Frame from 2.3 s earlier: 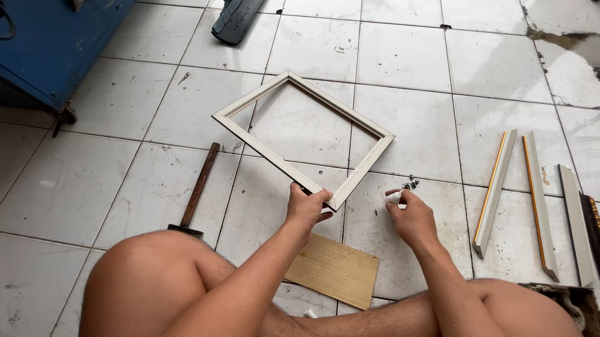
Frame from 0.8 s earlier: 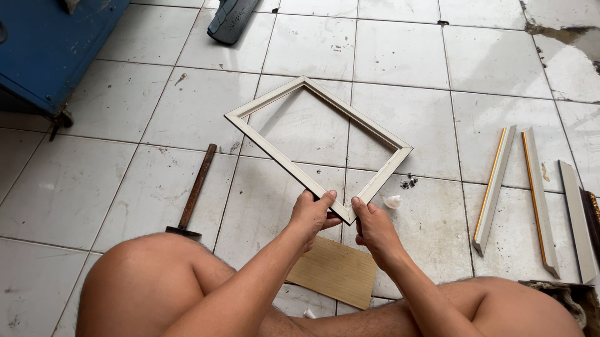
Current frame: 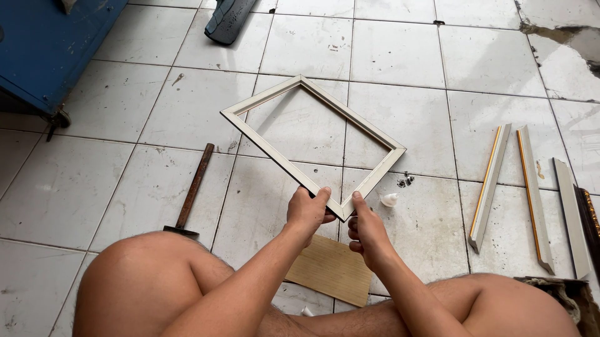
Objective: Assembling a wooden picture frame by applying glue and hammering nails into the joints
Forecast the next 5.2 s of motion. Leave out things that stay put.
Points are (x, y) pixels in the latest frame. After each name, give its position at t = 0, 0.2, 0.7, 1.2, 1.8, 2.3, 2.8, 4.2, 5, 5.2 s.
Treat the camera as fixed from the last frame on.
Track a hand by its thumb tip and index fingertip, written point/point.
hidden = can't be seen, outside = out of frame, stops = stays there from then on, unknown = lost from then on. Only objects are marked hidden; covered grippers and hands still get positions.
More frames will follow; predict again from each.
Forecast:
small white glue bottle: (389, 199) (389, 199) (389, 199) (357, 210) (354, 215) (355, 214) (354, 215) (384, 209) stops
right hand: (356, 193)/(357, 215) (373, 194)/(364, 210) (379, 211)/(419, 190) (349, 216)/(351, 215) (345, 220)/(349, 220) (345, 220)/(349, 218) (345, 222)/(347, 220) (412, 197)/(422, 186) (339, 217)/(349, 238) (356, 209)/(355, 226)

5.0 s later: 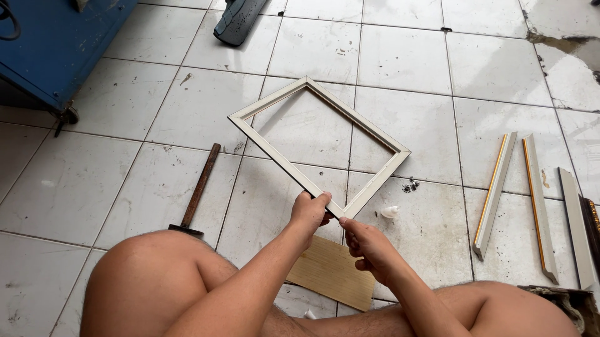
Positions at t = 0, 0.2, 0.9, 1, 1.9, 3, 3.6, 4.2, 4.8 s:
black and gold picture frame with pale back: (320, 146) (318, 145) (319, 145) (321, 145) (325, 144) (388, 101) (389, 109) (398, 144) (338, 153)
left hand: (324, 194)/(326, 203) (323, 190)/(325, 198) (326, 187)/(315, 191) (329, 190)/(317, 193) (336, 190)/(326, 194) (328, 155)/(313, 166) (345, 165)/(335, 166) (325, 182)/(325, 175) (250, 158)/(276, 161)
right hand: (344, 218)/(354, 239) (362, 210)/(361, 228) (381, 195)/(364, 224) (373, 193)/(363, 221) (357, 196)/(361, 221) (379, 189)/(369, 181) (389, 185)/(371, 177) (457, 180)/(441, 171) (433, 179)/(398, 167)

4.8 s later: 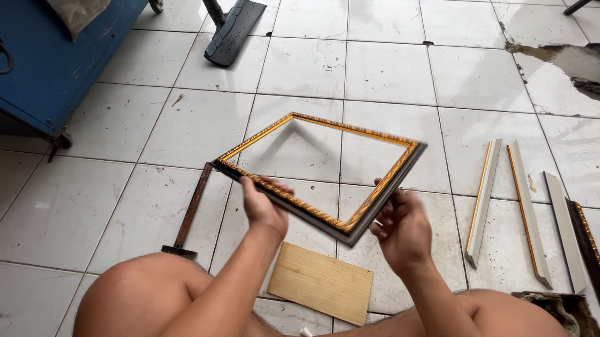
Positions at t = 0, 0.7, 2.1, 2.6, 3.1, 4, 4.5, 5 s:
black and gold picture frame with pale back: (321, 168) (343, 154) (353, 125) (405, 108) (375, 102) (308, 157) (305, 150) (307, 155)
left hand: (236, 177)/(261, 179) (355, 207)/(356, 192) (255, 168)/(289, 185) (318, 184)/(313, 178) (357, 214)/(356, 189) (315, 218)/(314, 212) (314, 211)/(318, 211) (192, 283)/(175, 284)
right hand: (412, 191)/(378, 180) (379, 196)/(365, 203) (357, 202)/(344, 204) (382, 191)/(369, 190) (353, 204)/(347, 183) (337, 230)/(327, 234) (340, 234)/(344, 221) (496, 288)/(505, 279)

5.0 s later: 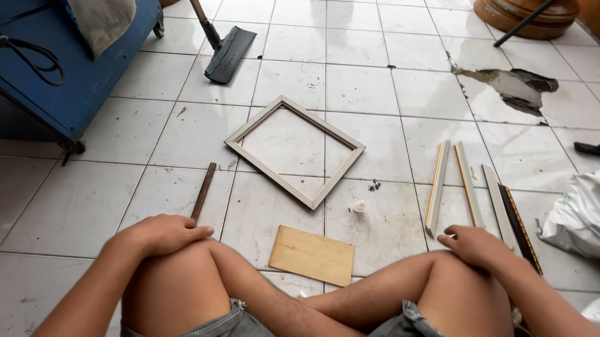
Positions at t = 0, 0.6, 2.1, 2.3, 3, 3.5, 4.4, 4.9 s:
pinch of small metal nails: hidden hidden hidden hidden (490, 223) (386, 173) (354, 170) (366, 180)
left hand: (208, 232)/(189, 242) (224, 235)/(202, 237) (320, 279)/(313, 279) (316, 281)/(308, 281) (325, 222)/(322, 220) (317, 209)/(317, 203) (309, 210)/(307, 180) (315, 206)/(313, 171)
right hand: (442, 239)/(450, 235) (437, 244)/(442, 245) (515, 296)/(526, 292) (515, 296)/(511, 284) (510, 223)/(509, 218) (394, 168)/(393, 165) (354, 152)/(354, 154) (342, 138)/(346, 135)

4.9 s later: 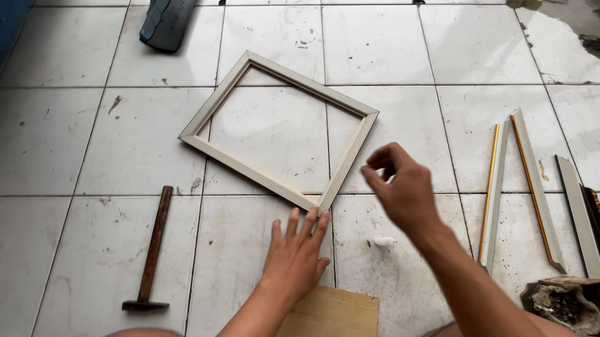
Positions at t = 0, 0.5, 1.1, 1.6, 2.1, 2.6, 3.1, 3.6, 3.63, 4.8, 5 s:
wooden-handled hammer: (154, 249) (154, 249) (154, 249) (154, 249) (154, 249) (170, 260) (217, 216) (380, 266) (379, 270) (347, 237) (346, 237)
pinch of small metal nails: (389, 194) (405, 209) stops
single small metal nail: (364, 168) (308, 203) (307, 212) (305, 215) hidden hidden hidden hidden hidden (307, 238) (307, 238)
left hand: (326, 258)/(322, 209) (319, 264)/(307, 223) (320, 272)/(307, 227) (319, 275)/(305, 227) (312, 224)/(311, 226) (199, 221)/(223, 214) (139, 212)/(171, 211) (298, 263)/(292, 260) (301, 269)/(294, 263) (314, 272)/(311, 236) (318, 276)/(312, 237)
right hand: (365, 171)/(372, 167) (316, 213)/(307, 201) (314, 214)/(308, 186) (312, 217)/(306, 187) (287, 238)/(294, 222) (147, 305)/(119, 297) (169, 257)/(186, 245) (348, 288)/(354, 252) (351, 295)/(355, 256) (353, 281)/(343, 244) (351, 280)/(342, 242)

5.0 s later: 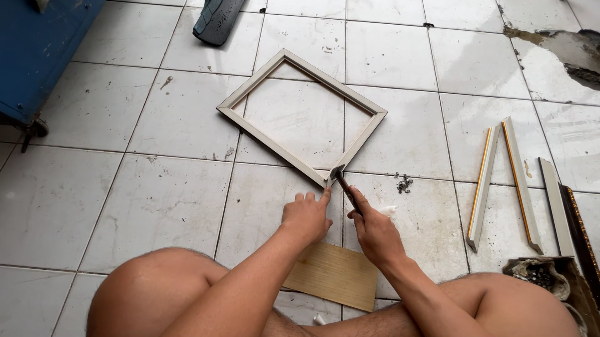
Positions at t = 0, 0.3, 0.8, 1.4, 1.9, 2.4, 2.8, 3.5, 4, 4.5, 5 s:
right hand: (358, 217)/(352, 187) (357, 218)/(352, 189) (357, 218)/(351, 187) (357, 219)/(350, 188) (357, 217)/(351, 186) (354, 211)/(354, 201) (356, 216)/(353, 187) (354, 215)/(345, 187) (348, 221)/(339, 192) (350, 219)/(340, 191) (351, 216)/(345, 186)

